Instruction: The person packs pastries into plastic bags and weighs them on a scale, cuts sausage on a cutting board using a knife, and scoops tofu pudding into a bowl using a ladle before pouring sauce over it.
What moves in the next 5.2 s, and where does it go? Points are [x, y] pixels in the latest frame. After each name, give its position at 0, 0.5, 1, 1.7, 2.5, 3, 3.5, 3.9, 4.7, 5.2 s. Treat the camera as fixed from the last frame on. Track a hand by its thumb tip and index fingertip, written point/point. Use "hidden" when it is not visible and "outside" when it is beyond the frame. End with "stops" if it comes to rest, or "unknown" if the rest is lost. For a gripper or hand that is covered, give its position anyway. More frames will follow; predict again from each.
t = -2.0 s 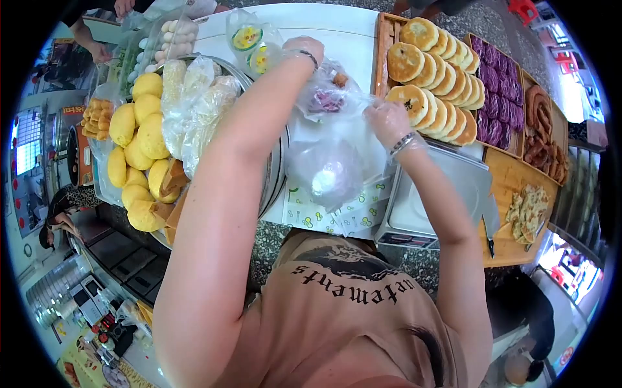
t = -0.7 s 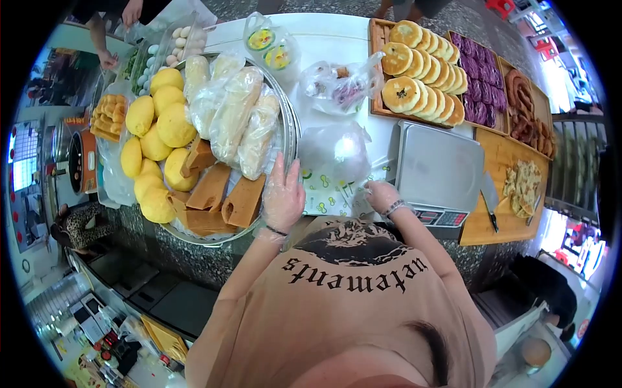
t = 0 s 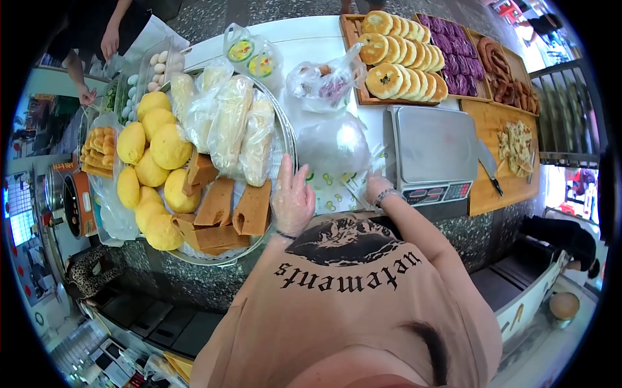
left hand: [306, 185]/[304, 167] [305, 184]/[309, 170] [305, 185]/[310, 172] [305, 185]/[310, 173] [306, 185]/[311, 173] [305, 186]/[310, 172] [563, 335]/[563, 336] [543, 342]/[552, 338] [443, 261]/[446, 256] [344, 326]/[355, 296]
right hand: [369, 194]/[371, 176] [366, 201]/[372, 169] [367, 198]/[370, 170] [365, 206]/[371, 171] unknown

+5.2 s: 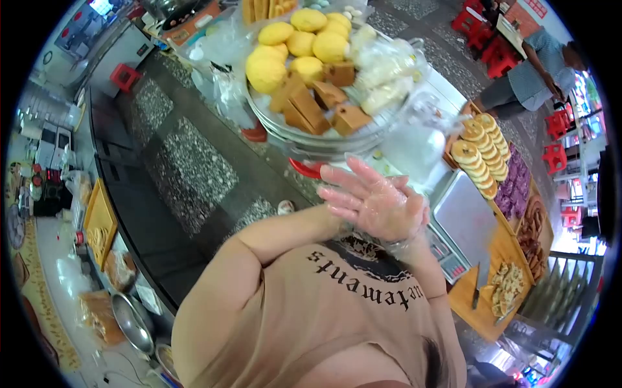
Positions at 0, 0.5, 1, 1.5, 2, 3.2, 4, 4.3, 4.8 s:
left hand: [405, 189]/[424, 177] [250, 128]/[282, 114] [272, 127]/[276, 93] [270, 60]/[290, 44] [246, 51]/[278, 47] [296, 167]/[293, 164] [263, 69]/[302, 67] [249, 63]/[281, 57] [254, 70]/[282, 69]
right hand: [426, 184]/[349, 177] [219, 144]/[236, 118] [275, 139]/[315, 105] [289, 124]/[287, 113] [250, 147]/[257, 151] [345, 95]/[350, 92] [268, 121]/[269, 110] [241, 147]/[246, 154] [251, 159]/[257, 163]

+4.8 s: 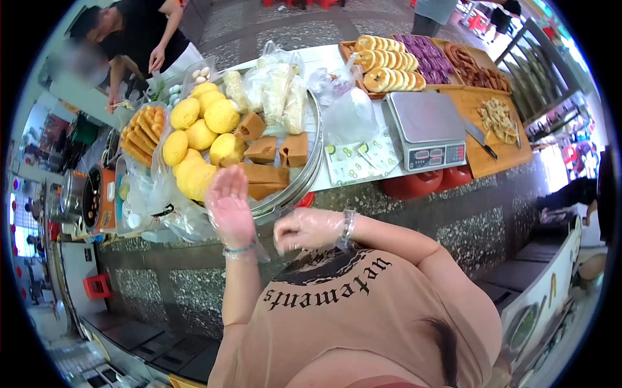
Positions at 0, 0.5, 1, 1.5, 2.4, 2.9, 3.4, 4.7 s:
left hand: [206, 192]/[223, 170] [328, 216]/[350, 223] [366, 183]/[379, 206] [425, 183]/[418, 161] [392, 153]/[388, 142] [366, 137]/[360, 124] [265, 169]/[285, 164] [237, 134]/[235, 126]
right hand: [281, 250]/[285, 248] [307, 221]/[301, 238] [364, 208]/[366, 228] [413, 205]/[423, 156] [398, 209]/[399, 189] [371, 218]/[368, 218] [299, 240]/[302, 237] [247, 128]/[243, 117]

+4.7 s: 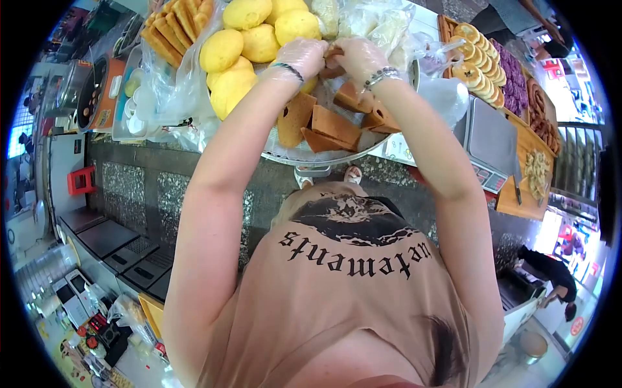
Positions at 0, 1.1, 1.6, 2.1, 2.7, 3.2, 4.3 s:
brown cake wedge: [336, 124] [330, 123] [332, 116] [330, 114] [330, 117] [328, 118] [307, 110]
thin brown cake slice: [326, 143] [337, 131] [348, 122] [347, 123] [349, 129] [343, 121] [335, 115]
left hand: [320, 64]/[320, 52] [331, 141]/[326, 117] [334, 142]/[322, 121] [324, 138]/[323, 123] [322, 143]/[318, 120] [322, 144]/[320, 126] [204, 150]/[208, 141]
right hand: [339, 64]/[336, 47] [347, 132]/[337, 110] [339, 145]/[347, 117] [344, 141]/[347, 119] [349, 147]/[351, 119] [342, 143]/[338, 116] [219, 153]/[219, 143]

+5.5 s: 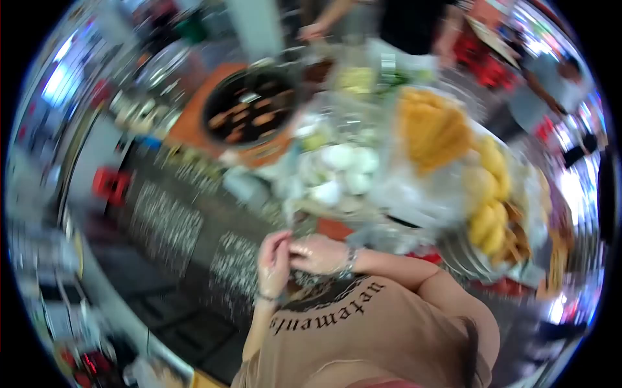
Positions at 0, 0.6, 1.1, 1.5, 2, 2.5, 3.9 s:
white serving bowl: hidden hidden [119, 98] [119, 98] [119, 98] [116, 95] [102, 75]
flat steel ladle: hidden [132, 114] [132, 114] [132, 114] [133, 115] [115, 86] [116, 75]
left hand: [283, 243]/[288, 235] [119, 187]/[122, 184] [91, 161]/[92, 159] [99, 110]/[101, 109] [111, 103]/[111, 101] [113, 93]/[114, 93] [97, 79]/[101, 78]
right hand: [292, 263]/[288, 255] [135, 169]/[136, 168] [91, 150]/[93, 150] [102, 110]/[104, 111] [135, 118]/[139, 117] [109, 100]/[111, 103] [116, 76]/[118, 78]

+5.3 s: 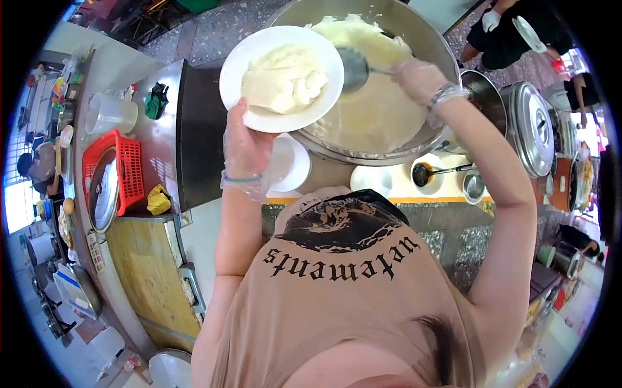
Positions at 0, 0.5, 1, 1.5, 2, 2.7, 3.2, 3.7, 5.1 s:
white serving bowl: [282, 79] [252, 73] [236, 76] [231, 81] [232, 89] [298, 90] [337, 113] [327, 160] [476, 169]
flat steel ladle: [350, 70] [324, 63] [305, 92] [313, 90] [339, 69] [311, 20] [420, 40] [408, 188] hidden
black sauce ladle: [422, 174] [422, 174] [422, 174] [422, 174] [422, 174] [422, 174] [422, 174] [422, 174] [476, 184]
left hand: [240, 99]/[260, 83] [213, 98]/[233, 77] [198, 103]/[220, 80] [194, 109]/[213, 87] [194, 118]/[214, 98] [254, 102]/[280, 88] [285, 127]/[308, 107] [271, 178]/[290, 151] [465, 177]/[460, 159]
right hand: [397, 73]/[402, 70] [367, 73]/[369, 75] [347, 103]/[352, 105] [358, 101]/[366, 101] [403, 78]/[413, 81] [395, 47]/[404, 38] [478, 102]/[480, 93] [424, 217]/[428, 218] [522, 204]/[523, 202]

